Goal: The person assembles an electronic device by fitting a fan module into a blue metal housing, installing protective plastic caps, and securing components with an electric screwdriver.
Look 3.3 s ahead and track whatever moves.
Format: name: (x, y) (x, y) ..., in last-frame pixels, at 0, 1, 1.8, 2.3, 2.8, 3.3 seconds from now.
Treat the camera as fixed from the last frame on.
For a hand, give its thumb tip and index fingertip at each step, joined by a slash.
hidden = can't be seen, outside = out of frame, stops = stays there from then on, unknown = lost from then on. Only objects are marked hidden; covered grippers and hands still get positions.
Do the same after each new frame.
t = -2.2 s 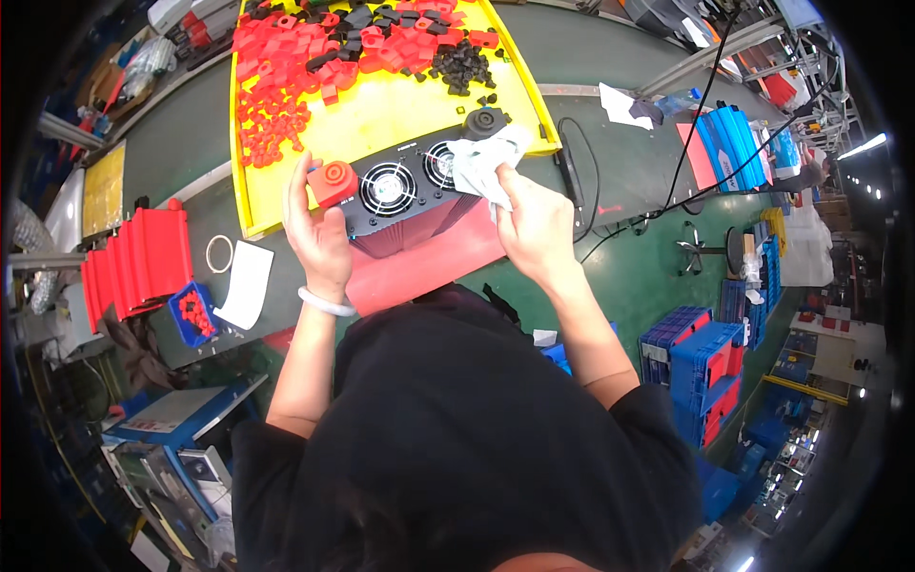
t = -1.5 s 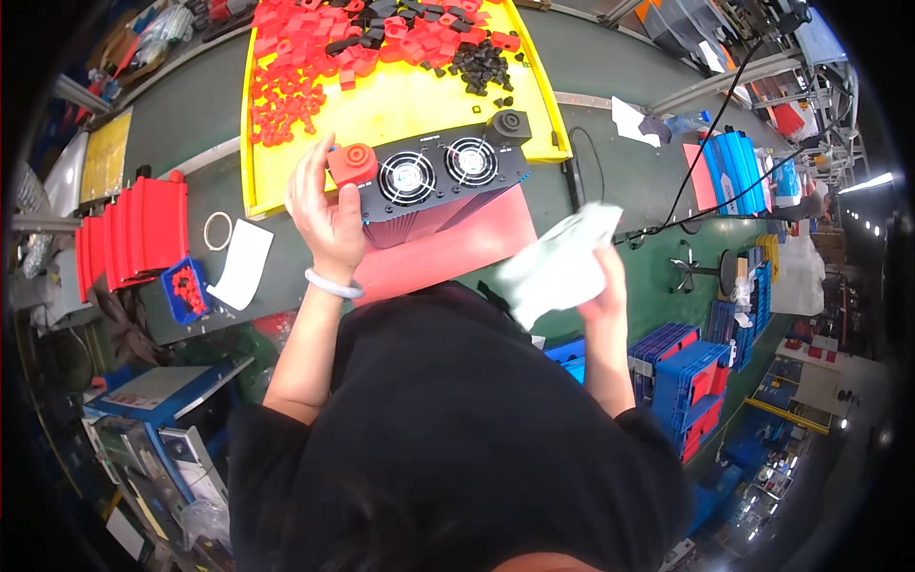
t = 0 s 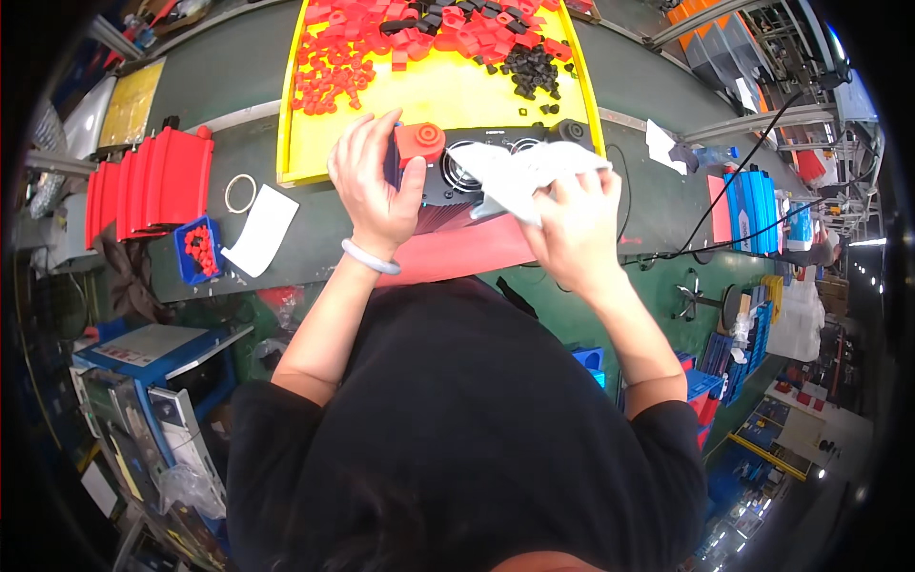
white wiping cloth: (518, 174) (563, 197) (560, 68) (600, 206) (575, 201) (482, 230)
left hand: (428, 155)/(396, 114) (414, 153)/(389, 111) (405, 150)/(384, 113) (403, 138)/(395, 98) (401, 110)/(405, 102) (378, 107)/(392, 98)
right hand: (524, 209)/(530, 190) (596, 168)/(587, 145) (628, 81)/(617, 56) (642, 209)/(625, 185) (568, 206)/(584, 186) (491, 224)/(495, 210)

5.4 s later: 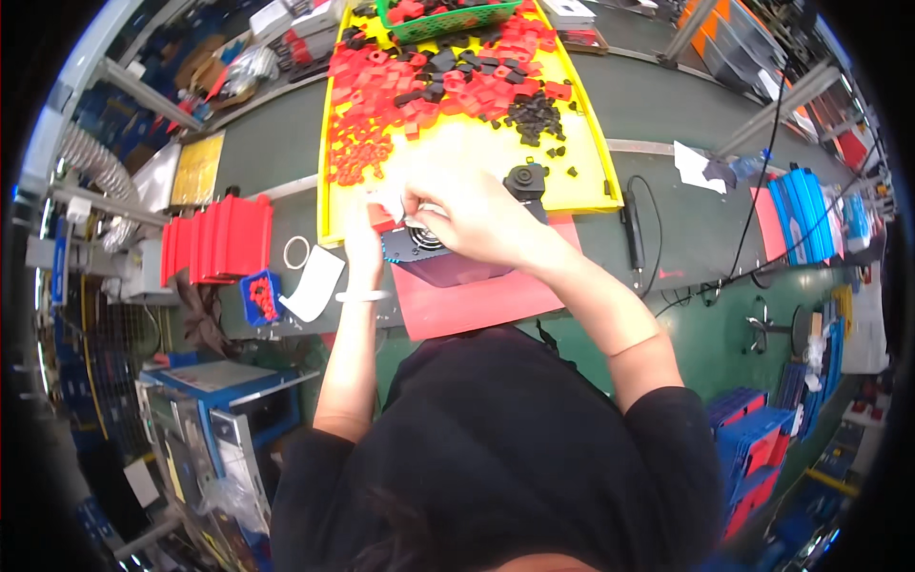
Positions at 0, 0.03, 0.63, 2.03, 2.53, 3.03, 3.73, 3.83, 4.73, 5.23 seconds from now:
white wiping cloth: (396, 183) (401, 184) (534, 165) (529, 258) (532, 269) (499, 270) (420, 274) (426, 259) (431, 269) (484, 243)
blue inverter with red and black terminal caps: (450, 246) (450, 245) (462, 229) (482, 236) (465, 275) (468, 296) (472, 298) (464, 287) (466, 289) (470, 279)
left hand: (365, 194)/(379, 185) (362, 197)/(377, 187) (357, 179)/(385, 187) (520, 241)/(493, 139) (528, 304)/(470, 187) (335, 310)/(360, 235) (336, 376)/(366, 275) (342, 378)/(372, 273) (350, 382)/(377, 275) (323, 358)/(361, 256)
right hand: (434, 196)/(424, 190) (440, 198)/(430, 193) (562, 187)/(552, 175) (519, 236)/(518, 231) (518, 249)/(514, 242) (536, 260)/(526, 252) (465, 274)/(433, 272) (456, 272)/(431, 269) (454, 259)/(435, 277) (488, 256)/(499, 267)

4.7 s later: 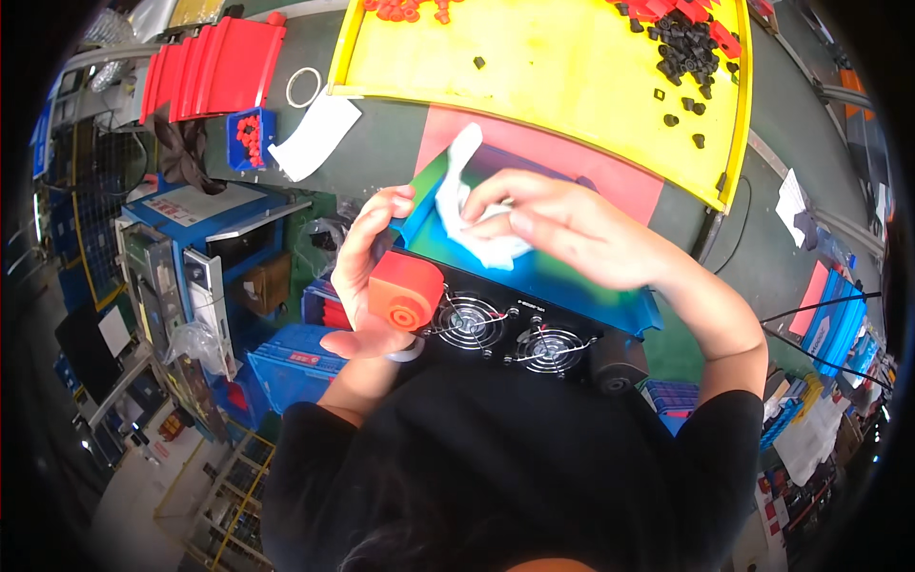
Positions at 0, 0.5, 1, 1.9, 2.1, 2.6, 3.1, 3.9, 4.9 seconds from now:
white wiping cloth: (472, 214) (544, 149) (507, 224) (611, 236) (615, 235) (558, 155) (487, 133) (477, 133) (589, 174)
blue inverter with red and black terminal caps: (515, 279) (522, 249) (518, 252) (523, 248) (526, 245) stops
left hand: (319, 371)/(382, 208) (284, 334)/(365, 166) (284, 317)/(361, 161) (288, 309)/(370, 150) (286, 309)/(372, 150) (293, 309)/(369, 152) (300, 316)/(376, 160) (315, 279)/(379, 155) (316, 241)/(380, 128)
right hand: (514, 220)/(473, 221) (544, 170)/(549, 181) (610, 313)/(547, 252) (666, 288)/(644, 271) (679, 290)/(661, 288) (537, 170)/(534, 174) (473, 151)/(465, 146) (465, 128)/(459, 134) (602, 165)/(584, 154)

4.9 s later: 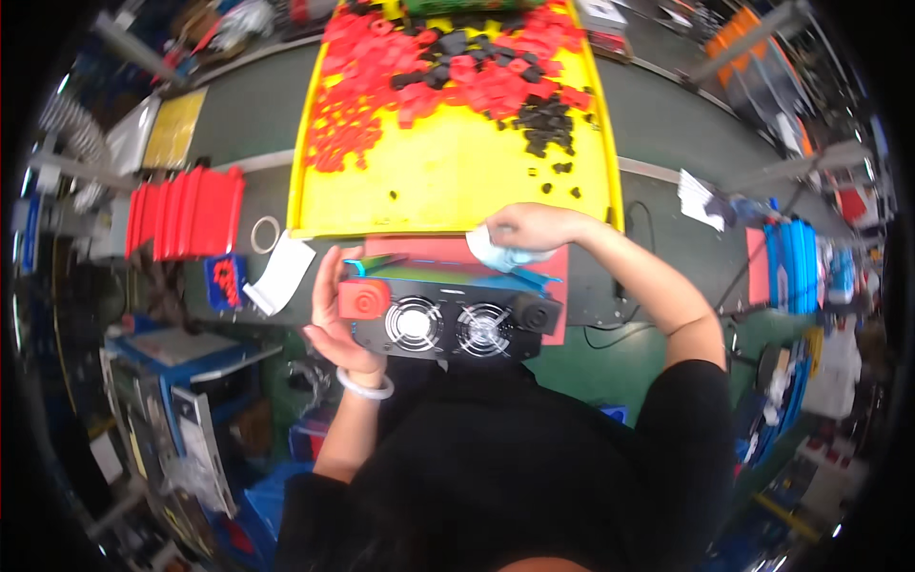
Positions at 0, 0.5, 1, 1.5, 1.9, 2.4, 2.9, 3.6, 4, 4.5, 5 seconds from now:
white wiping cloth: (493, 250) (539, 231) (524, 202) (605, 284) (716, 408) (721, 472) (766, 418) (793, 298) (787, 243) (777, 221) (770, 215)
blue inverter with red and black terminal caps: (450, 303) (457, 273) (452, 242) (516, 297) (663, 425) (705, 468) (750, 416) (788, 326) (778, 286) (772, 266) (768, 264)
left hand: (302, 325)/(334, 248) (285, 243)/(339, 199) (330, 205)/(355, 175) (371, 205)/(415, 182) (609, 273)/(632, 283) (703, 366)/(710, 380) (739, 336)/(743, 350) (690, 308)/(690, 316) (669, 327)/(672, 327) (668, 328)/(672, 325) (667, 314)/(665, 313)
right hand: (499, 240)/(486, 237) (534, 236)/(527, 230) (515, 199)/(506, 186) (582, 275)/(582, 261) (710, 407)/(706, 399) (724, 466)/(716, 467) (765, 419)/(763, 417) (793, 299)/(792, 292) (788, 247)/(783, 243) (778, 221)/(773, 227) (770, 219)/(766, 220)

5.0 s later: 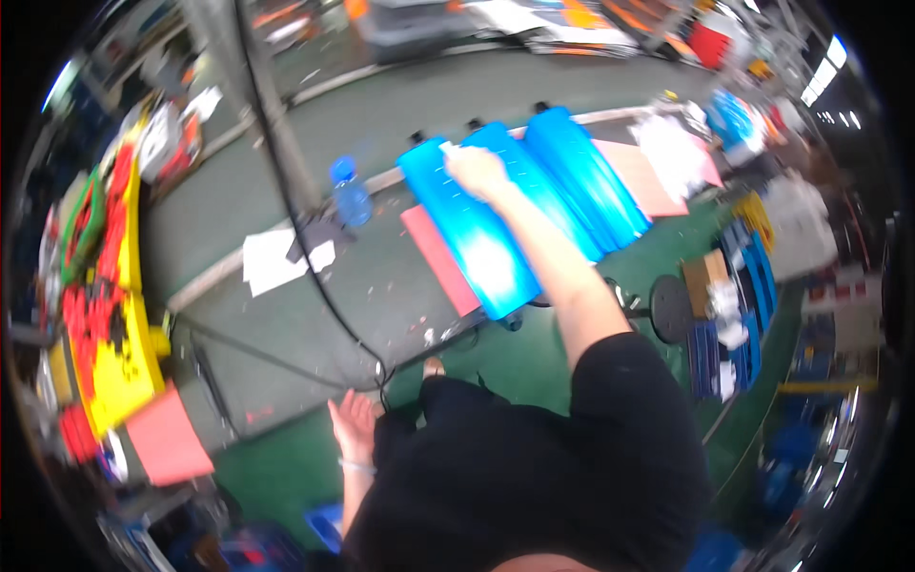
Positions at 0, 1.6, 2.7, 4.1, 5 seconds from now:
white wiping cloth: (449, 150) (355, 468) hidden (350, 472) (370, 453)
blue inverter with red and black terminal caps: (469, 229) (457, 243) stops
blue inverter with bare terminals: (427, 518) (427, 518) (427, 518) (431, 523) (430, 499)
right hand: (445, 159)/(452, 162) (343, 487)/(348, 476) (279, 404)/(283, 394) (362, 485)/(362, 479) (374, 465)/(377, 458)

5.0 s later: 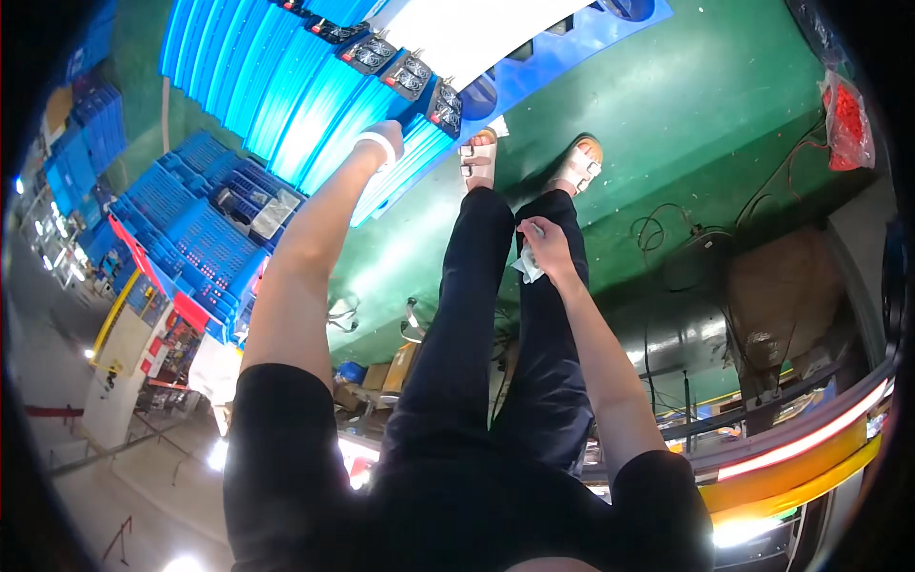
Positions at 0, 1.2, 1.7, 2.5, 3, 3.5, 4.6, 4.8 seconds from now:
white wiping cloth: (529, 262) (570, 211) hidden hidden hidden hidden (705, 453) hidden
blue inverter with bare terminals: (407, 150) (441, 261) (504, 532) hidden (778, 526) (788, 503) (801, 474) (801, 474)
left hand: (394, 141)/(394, 140) (334, 333)/(342, 297) outside unknown
right hand: (522, 223)/(520, 230) (569, 191)/(563, 166) (763, 370)/(708, 338) outside/(746, 566) (718, 532)/(730, 526) (727, 509)/(736, 507) (720, 440)/(717, 443) (728, 483)/(723, 473)

